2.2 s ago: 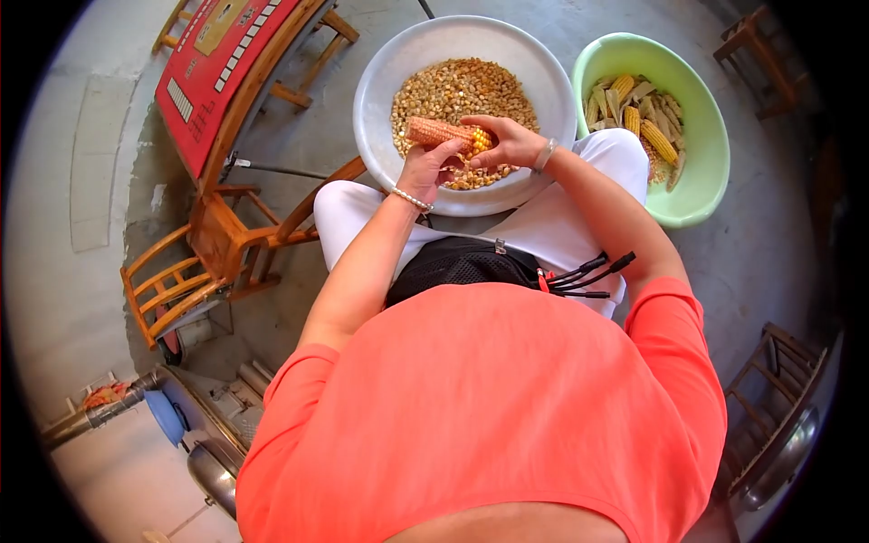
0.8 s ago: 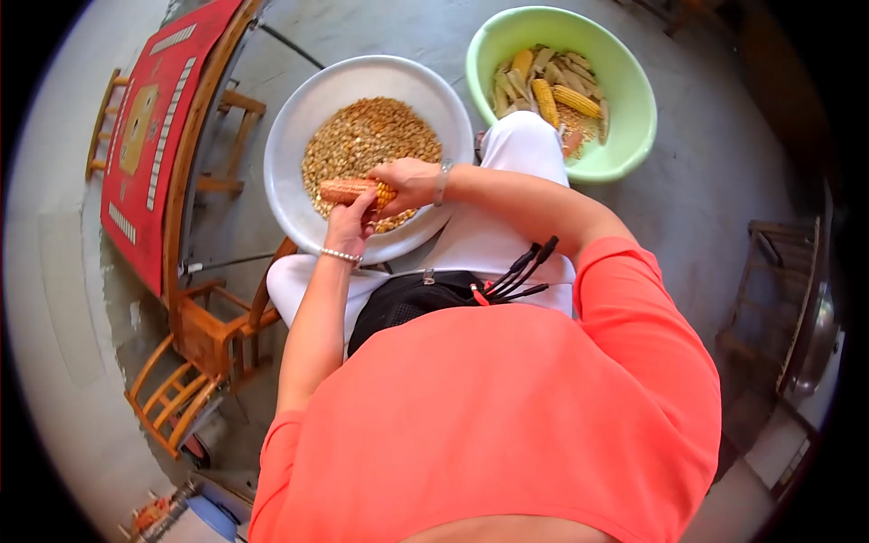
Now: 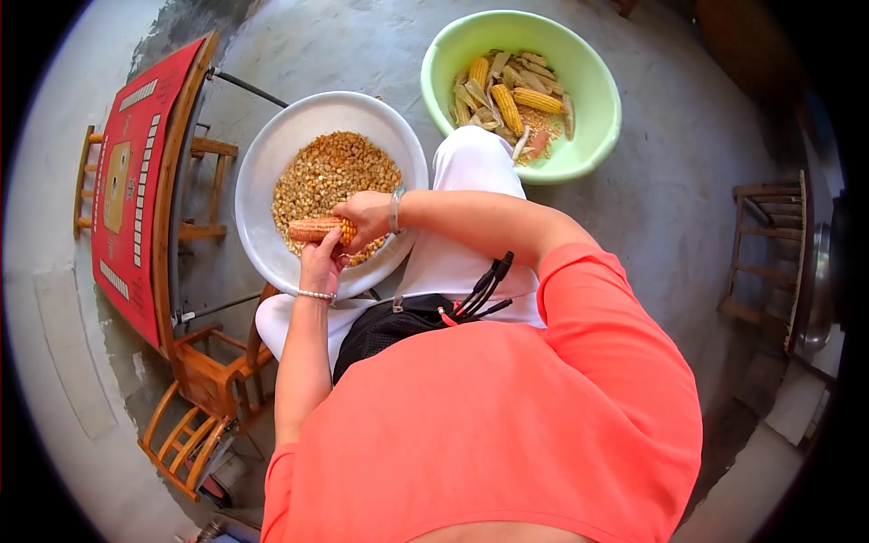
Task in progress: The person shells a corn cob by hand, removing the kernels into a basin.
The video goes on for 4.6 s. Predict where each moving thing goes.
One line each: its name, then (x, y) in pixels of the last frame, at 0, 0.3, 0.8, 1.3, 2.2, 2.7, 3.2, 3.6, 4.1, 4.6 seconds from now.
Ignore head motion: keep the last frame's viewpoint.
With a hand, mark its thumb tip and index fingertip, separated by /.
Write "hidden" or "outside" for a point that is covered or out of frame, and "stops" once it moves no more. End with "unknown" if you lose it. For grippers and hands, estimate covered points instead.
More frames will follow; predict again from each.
left hand: (335, 227)/(338, 225) (335, 232)/(334, 222) (328, 230)/(328, 221) (306, 228)/(319, 225) (317, 225)/(327, 224) (312, 224)/(320, 219) (329, 223)/(331, 224) stops
right hand: (352, 255)/(344, 225) (348, 248)/(335, 222) (341, 247)/(334, 214) (330, 244)/(322, 211) (337, 251)/(327, 218) (339, 244)/(321, 213) (345, 247)/(332, 219) (344, 251)/(335, 224) stops

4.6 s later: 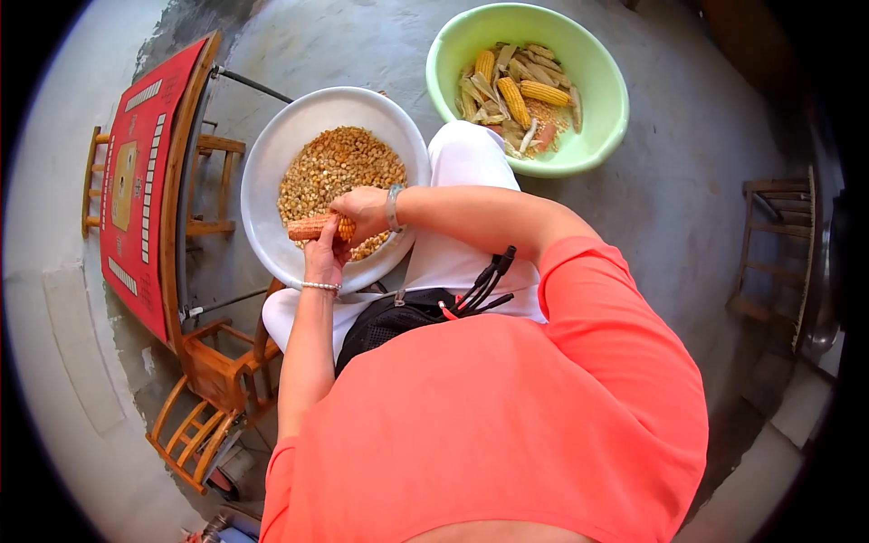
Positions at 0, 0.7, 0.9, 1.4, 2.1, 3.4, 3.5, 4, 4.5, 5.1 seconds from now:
right hand: (352, 248)/(343, 220) (347, 248)/(341, 220) (347, 247)/(342, 218) (353, 244)/(342, 217) (345, 233)/(328, 210) (330, 235)/(342, 220) (333, 238)/(340, 218) (342, 239)/(325, 209) (341, 241)/(326, 208) (341, 245)/(331, 214)

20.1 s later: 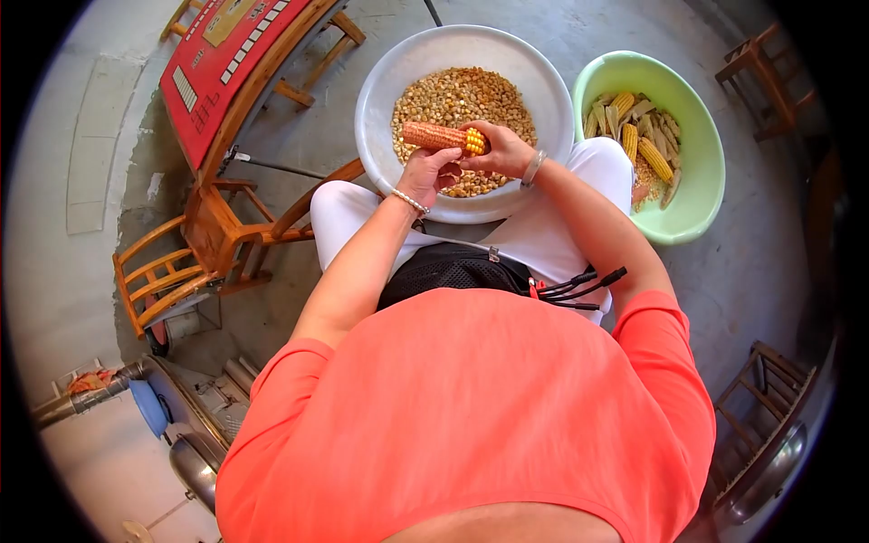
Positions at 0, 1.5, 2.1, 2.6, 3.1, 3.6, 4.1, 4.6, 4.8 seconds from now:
left hand: (458, 145)/(460, 143) (455, 145)/(459, 139) (461, 145)/(460, 145) (461, 148)/(462, 143) (461, 155)/(462, 142) (454, 148)/(457, 145) (439, 143)/(444, 150) (444, 147)/(439, 142) (452, 144)/(441, 130)
right hand: (463, 167)/(460, 135) (463, 168)/(460, 137) (461, 170)/(462, 136) (462, 172)/(463, 138) (463, 171)/(463, 136) (461, 147)/(473, 127) (466, 143)/(471, 126) (471, 156)/(471, 123) (471, 152)/(467, 123)

